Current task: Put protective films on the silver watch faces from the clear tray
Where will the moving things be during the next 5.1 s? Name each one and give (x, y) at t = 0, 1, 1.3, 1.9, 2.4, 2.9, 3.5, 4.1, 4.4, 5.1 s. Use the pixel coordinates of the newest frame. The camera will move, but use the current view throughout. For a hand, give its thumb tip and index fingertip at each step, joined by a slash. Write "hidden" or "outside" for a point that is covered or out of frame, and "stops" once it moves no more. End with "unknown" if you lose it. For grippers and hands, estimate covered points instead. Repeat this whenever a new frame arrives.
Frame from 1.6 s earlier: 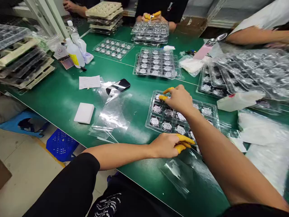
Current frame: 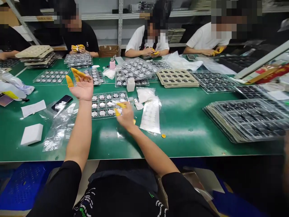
left hand: (71, 73)/(80, 69) (141, 148)/(144, 130) (141, 136)/(140, 131) (170, 154)/(168, 142) (122, 104)/(122, 102) (114, 111)/(114, 105) (114, 112)/(116, 108) (114, 114)/(117, 111) (116, 118)/(118, 115) (118, 126)/(120, 119)
right hand: (115, 112)/(113, 108) (119, 137)/(116, 134) (127, 132)/(131, 129) (156, 136)/(145, 134) (168, 138)/(173, 140) (117, 106)/(121, 107) (113, 109)/(116, 109) (113, 113)/(117, 108) (112, 116)/(115, 110) (111, 122)/(114, 111)

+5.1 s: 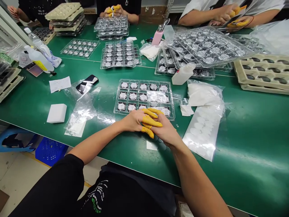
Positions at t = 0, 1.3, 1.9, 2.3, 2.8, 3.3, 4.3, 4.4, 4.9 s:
left hand: (153, 136)/(159, 125) (157, 127)/(161, 117) (160, 127)/(155, 125) (156, 127)/(158, 129) (162, 133)/(159, 134) (162, 126)/(155, 122) (159, 129)/(159, 131) (160, 128)/(158, 130) (159, 117)/(152, 120)
right hand: (144, 126)/(149, 111) (148, 114)/(146, 122) (163, 111)/(144, 115) (174, 107)/(151, 108) (177, 109)/(154, 108) (177, 109)/(150, 108) (177, 109)/(154, 108) (175, 108)/(155, 108) (171, 109)/(168, 108)

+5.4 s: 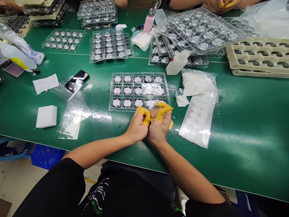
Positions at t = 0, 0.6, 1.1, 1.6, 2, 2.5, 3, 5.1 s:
clear sheet of round protective films: hidden hidden hidden hidden hidden (151, 140) hidden (191, 117)
left hand: (146, 120)/(147, 121) (154, 113)/(150, 117) (158, 113)/(144, 104) (155, 110)/(139, 109) (155, 109)/(140, 106) (159, 126)/(158, 125) (147, 112)/(150, 114) (150, 122)/(147, 121)
right hand: (163, 107)/(156, 110) (161, 100)/(157, 101) (160, 101)/(164, 101) (161, 103)/(154, 107) (155, 109)/(160, 100) (145, 110)/(148, 101) (153, 103)/(134, 111) (200, 106)/(198, 101)

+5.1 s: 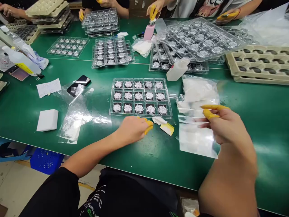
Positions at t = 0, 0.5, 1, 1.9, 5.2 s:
silver watch face: (139, 109) hidden hidden (145, 116) (144, 125)
clear sheet of round protective films: (192, 124) (165, 119) (155, 133) (139, 146) (139, 146)
left hand: (150, 127)/(148, 127) (141, 112)/(139, 109) (138, 112)/(139, 108) (146, 125)/(147, 112) (144, 135)/(148, 122)
right hand: (202, 113)/(199, 107) (175, 114)/(174, 110) (168, 116)/(166, 112) (156, 116)/(163, 122) (184, 54)/(194, 61)

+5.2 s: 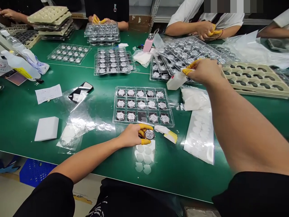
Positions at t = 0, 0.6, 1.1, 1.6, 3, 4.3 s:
silver watch face: (149, 134) (144, 130) (145, 130) (145, 130) (145, 129) (144, 125)
small white wiping cloth: hidden hidden (147, 129) (149, 128) (154, 132) hidden
left hand: (150, 145)/(152, 131) (148, 140)/(150, 125) (148, 139)/(149, 126) (150, 140)/(148, 125) (150, 140)/(148, 125) (142, 130)/(146, 121)
right hand: (183, 68)/(193, 75) (151, 133)/(147, 132) (151, 132)/(148, 131) (151, 131)/(148, 130) (151, 129)/(150, 129) (169, 121)/(174, 118)

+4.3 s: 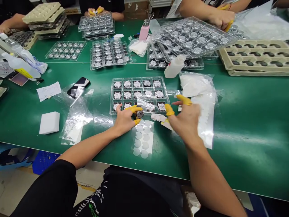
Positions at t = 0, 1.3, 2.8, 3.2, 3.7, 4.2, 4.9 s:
silver watch face: (140, 115) (145, 128) (142, 119) (142, 119) (142, 119) (143, 119) (143, 121)
left hand: (138, 119)/(142, 110) (145, 131)/(152, 127) (144, 127)/(144, 115) (144, 127)/(144, 115) (144, 127)/(144, 115) (143, 129)/(145, 115) (145, 131)/(146, 117)
right hand: (165, 108)/(169, 105) (153, 119)/(153, 116) (145, 121)/(146, 118) (144, 119)/(146, 119) (146, 118)/(147, 117) (141, 123)/(145, 122) (147, 119)/(146, 124)

